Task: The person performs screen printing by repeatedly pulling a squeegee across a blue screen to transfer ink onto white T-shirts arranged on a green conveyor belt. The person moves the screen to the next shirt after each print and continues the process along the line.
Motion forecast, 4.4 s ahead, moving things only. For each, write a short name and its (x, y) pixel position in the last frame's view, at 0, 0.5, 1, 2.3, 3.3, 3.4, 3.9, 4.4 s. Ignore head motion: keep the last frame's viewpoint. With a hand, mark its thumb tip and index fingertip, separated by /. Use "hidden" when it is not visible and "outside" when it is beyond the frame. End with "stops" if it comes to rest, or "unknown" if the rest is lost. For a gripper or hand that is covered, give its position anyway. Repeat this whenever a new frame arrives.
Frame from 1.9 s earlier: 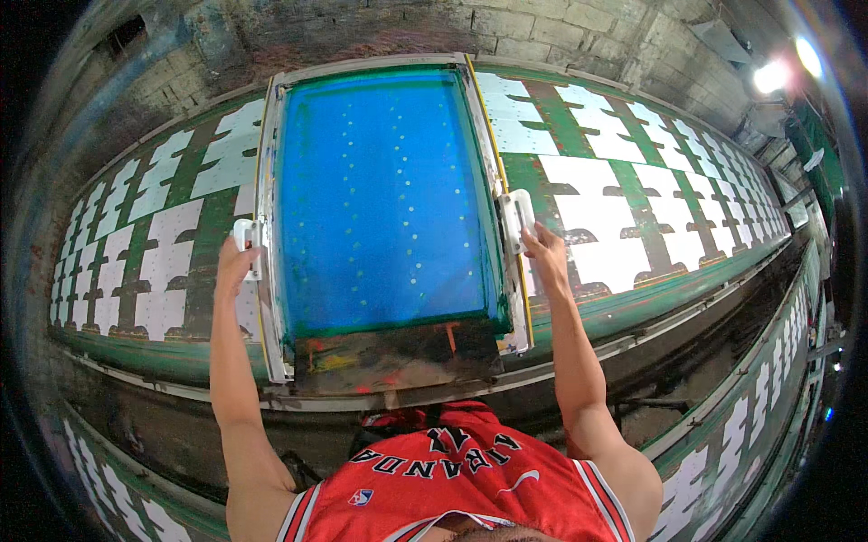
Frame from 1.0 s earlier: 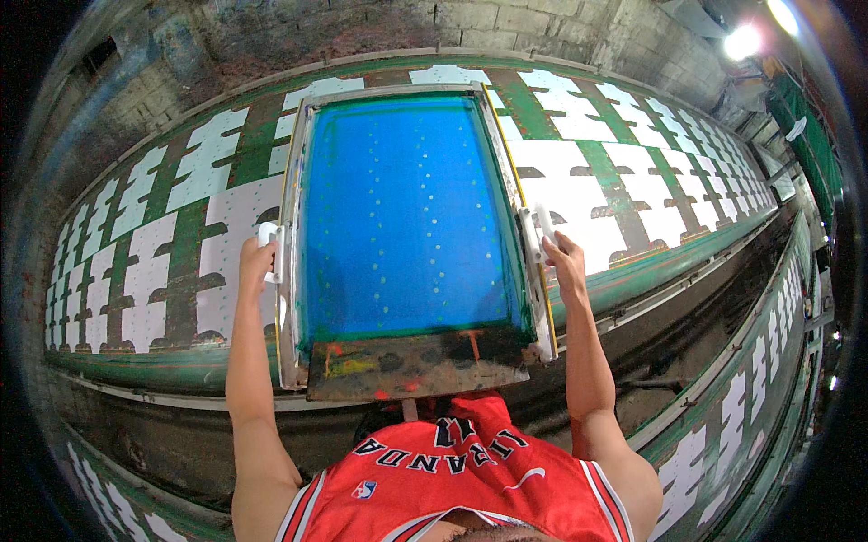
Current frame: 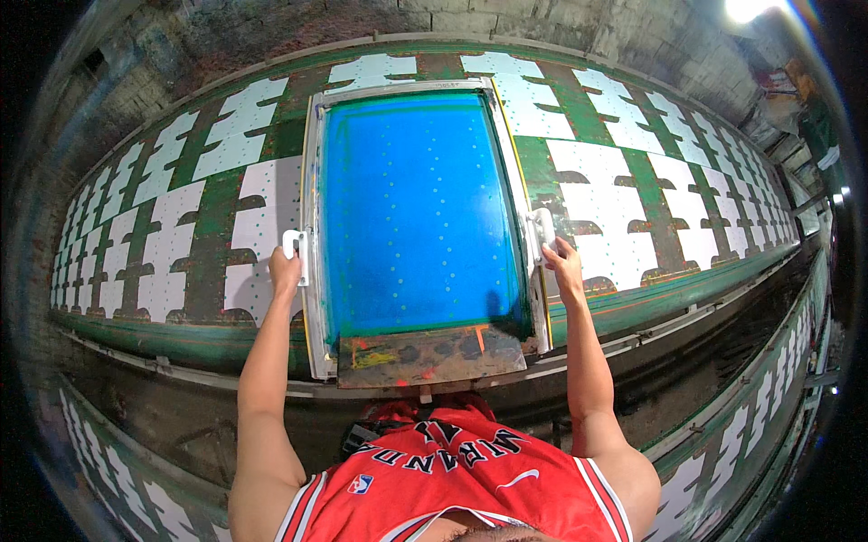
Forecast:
blue printing screen with metal frame: (419, 217) (432, 220) (439, 225) (449, 226) stops
paint-stained wooden squeegee: (430, 356) (440, 356) (452, 352) (463, 352) (478, 331) (479, 336) (485, 318) (462, 186)
left hand: (294, 252)/(292, 254) (307, 251)/(302, 253) (321, 254)/(317, 253) (340, 252)/(329, 228) (344, 247)/(340, 226) (344, 246)/(340, 226) (341, 248)/(338, 227) (341, 254)/(334, 234)
right hand: (543, 245)/(555, 237) (553, 250)/(563, 243) (560, 249)/(569, 245) (504, 364)/(496, 326) (489, 336)/(491, 329) (493, 341)/(494, 333) (501, 324)/(497, 311) (473, 188)/(472, 183)

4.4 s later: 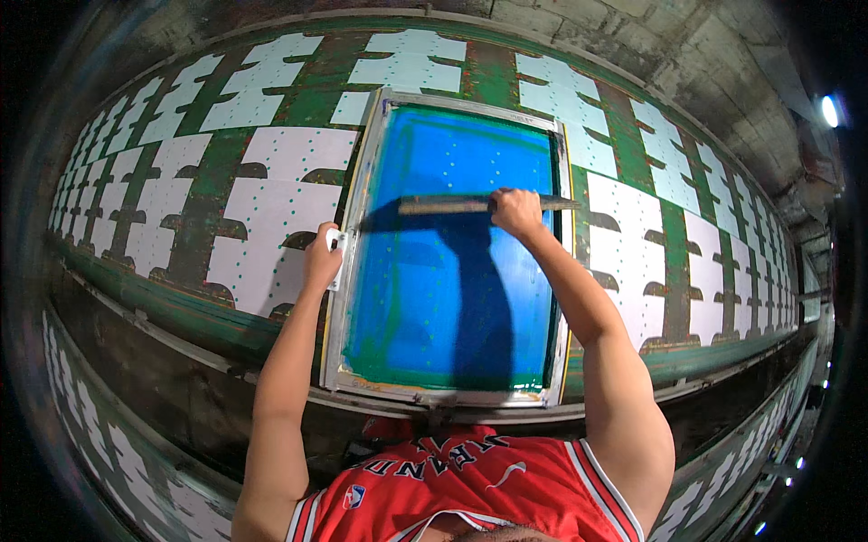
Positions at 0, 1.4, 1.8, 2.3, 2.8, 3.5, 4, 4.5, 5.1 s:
blue printing screen with metal frame: (456, 247) (454, 247) (458, 244) (462, 242) (460, 244) (527, 236) (620, 265) (621, 284) (669, 297)
paint-stained wooden squeegee: (486, 205) (477, 175) (467, 298) (452, 384) (453, 388) (505, 390) (597, 406) (586, 415) (636, 410)
left hand: (337, 249)/(334, 226) (338, 251)/(332, 227) (336, 244)/(335, 222) (335, 238)/(330, 217) (334, 243)/(328, 234) (352, 217)/(349, 205) (455, 262)/(453, 248) (469, 261)/(468, 253) (555, 267)/(547, 256)
right hand: (497, 209)/(497, 203) (486, 180)/(488, 178) (476, 305)/(478, 300) (458, 403)/(458, 380) (553, 337)/(568, 323) (633, 299)/(629, 287) (695, 320)/(688, 310) (692, 344)/(687, 335) (719, 346)/(715, 339)

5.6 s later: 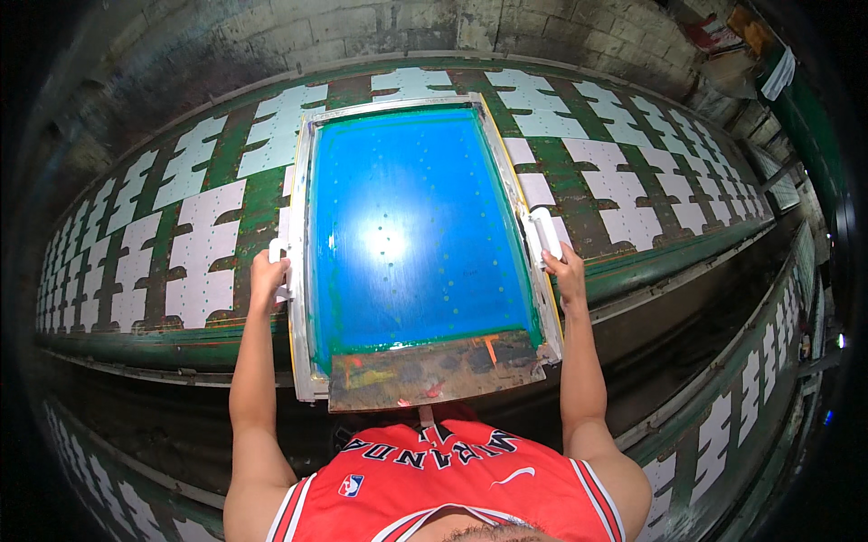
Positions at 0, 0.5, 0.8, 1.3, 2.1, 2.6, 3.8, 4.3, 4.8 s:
blue printing screen with metal frame: (412, 230) (406, 243) (400, 240) (473, 187) (502, 190) (510, 195) (499, 209) stops
paint-stained wooden squeegee: (434, 371) (418, 381) (413, 375) (504, 304) (530, 303) (534, 302) (527, 306) (530, 280) (537, 308)
left hand: (285, 262)/(282, 257) (275, 258)/(273, 257) (272, 252)/(270, 252) (336, 222)/(331, 211) (381, 236)/(371, 226) (397, 235)/(386, 225) (407, 235)/(400, 216) stops
right hand: (546, 252)/(544, 252) (532, 266)/(532, 266) (529, 261)/(529, 259) (583, 201)/(579, 201) (600, 216)/(593, 212) (604, 221)/(597, 219) (569, 321)/(548, 303) (545, 278)/(542, 272) (549, 313)/(551, 303)

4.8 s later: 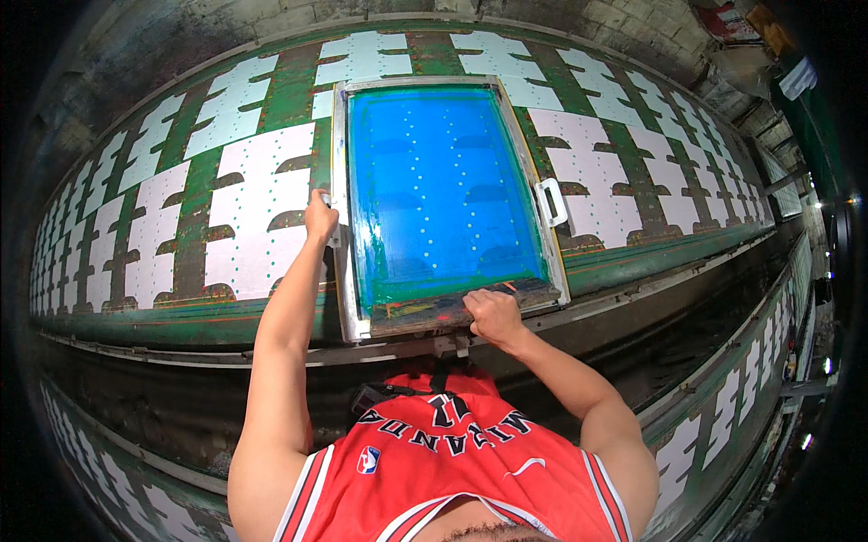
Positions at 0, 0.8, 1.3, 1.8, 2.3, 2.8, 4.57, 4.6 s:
paint-stained wooden squeegee: (464, 306) (439, 155) (437, 95) (432, 88) (456, 204) (462, 312) stops
left hand: (329, 210)/(324, 193) (331, 220)/(322, 201) (332, 222)/(321, 204) (332, 225)/(319, 207) (330, 219)/(320, 201) (328, 214)/(316, 196) (313, 213)/(298, 216) (314, 209)/(299, 213)
right hand: (471, 317)/(474, 307) (448, 157)/(449, 152) (447, 98)/(444, 94) (442, 91)/(440, 91) (469, 198)/(462, 196) (474, 324)/(472, 305) (560, 220)/(559, 214) (565, 217)/(564, 211)

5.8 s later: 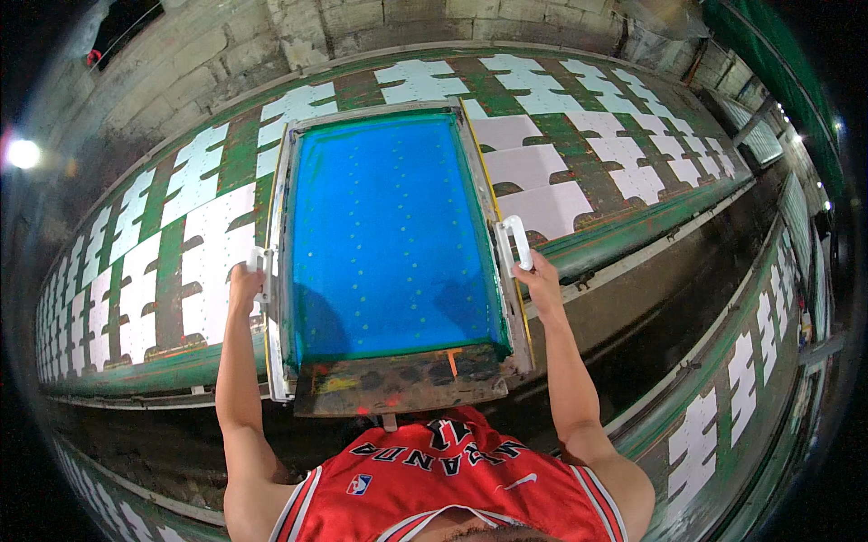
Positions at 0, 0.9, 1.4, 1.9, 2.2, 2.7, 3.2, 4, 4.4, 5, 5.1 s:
blue printing screen with metal frame: (388, 241) (434, 179) (506, 170) (518, 176) (523, 176) (521, 181) (514, 186) (520, 185) (519, 180) stops
paint-stained wooden squeegee: (401, 382) (459, 307) (543, 281) (551, 281) (557, 278) (557, 281) (560, 280) (565, 261) (550, 257) (498, 157) (490, 143)
left hand: (260, 270)/(260, 273) (311, 214)/(310, 218) (406, 214)/(401, 216) (417, 214)/(407, 219) (431, 212)/(421, 218) (431, 217)/(417, 221) (436, 212)/(418, 208) (436, 207)/(425, 193) (438, 207)/(427, 194) stops
right hand: (515, 267)/(517, 263) (548, 188)/(546, 183) (596, 180)/(594, 180) (603, 183)/(599, 184) (606, 184)/(602, 184) (604, 186)/(605, 186) (602, 278)/(586, 256) (588, 255)/(580, 248) (570, 257)/(567, 244) (512, 154)/(511, 149) (504, 141)/(504, 136)

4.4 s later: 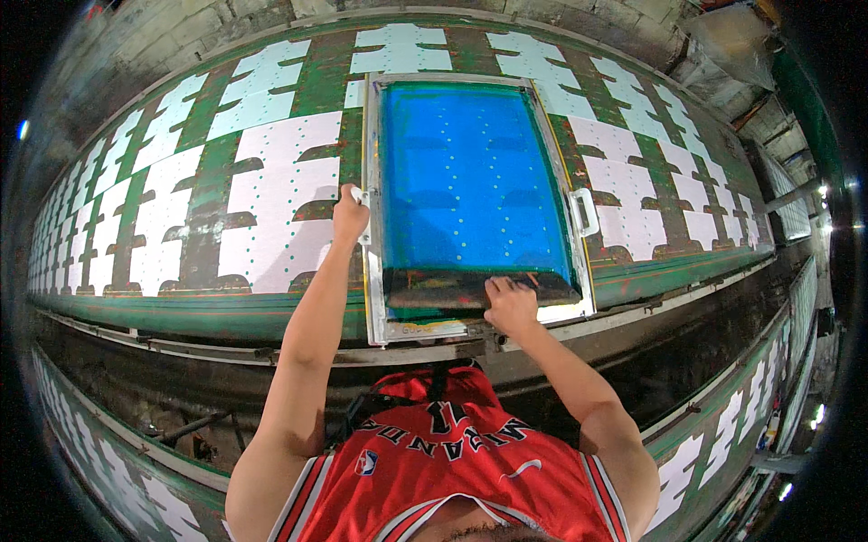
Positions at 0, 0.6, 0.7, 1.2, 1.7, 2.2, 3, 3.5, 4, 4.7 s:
blue printing screen with metal frame: (469, 190) (462, 191) (461, 189) (456, 194) (462, 190) (466, 195) (463, 194) (502, 179) (599, 196) (641, 210)
paint-stained wooden squeegee: (481, 290) (462, 153) (459, 134) (461, 89) (472, 108) (497, 243) (498, 318) (518, 312) (612, 322) (630, 329)
left hand: (359, 204)/(351, 186) (360, 198)/(349, 194) (359, 199)/(349, 195) (355, 202)/(346, 199) (354, 198)/(347, 195) (354, 196)/(344, 190) (348, 209)/(336, 199) (337, 178)/(333, 170) (454, 203)/(453, 195) (524, 186)/(523, 181)
right hand: (493, 305)/(493, 289) (470, 156)/(473, 149) (468, 136)/(471, 130) (474, 87)/(473, 83) (481, 106)/(481, 105) (512, 245)/(509, 240) (587, 247)/(594, 233) (612, 227)/(608, 214) (677, 244)/(676, 229) (702, 276)/(704, 264)

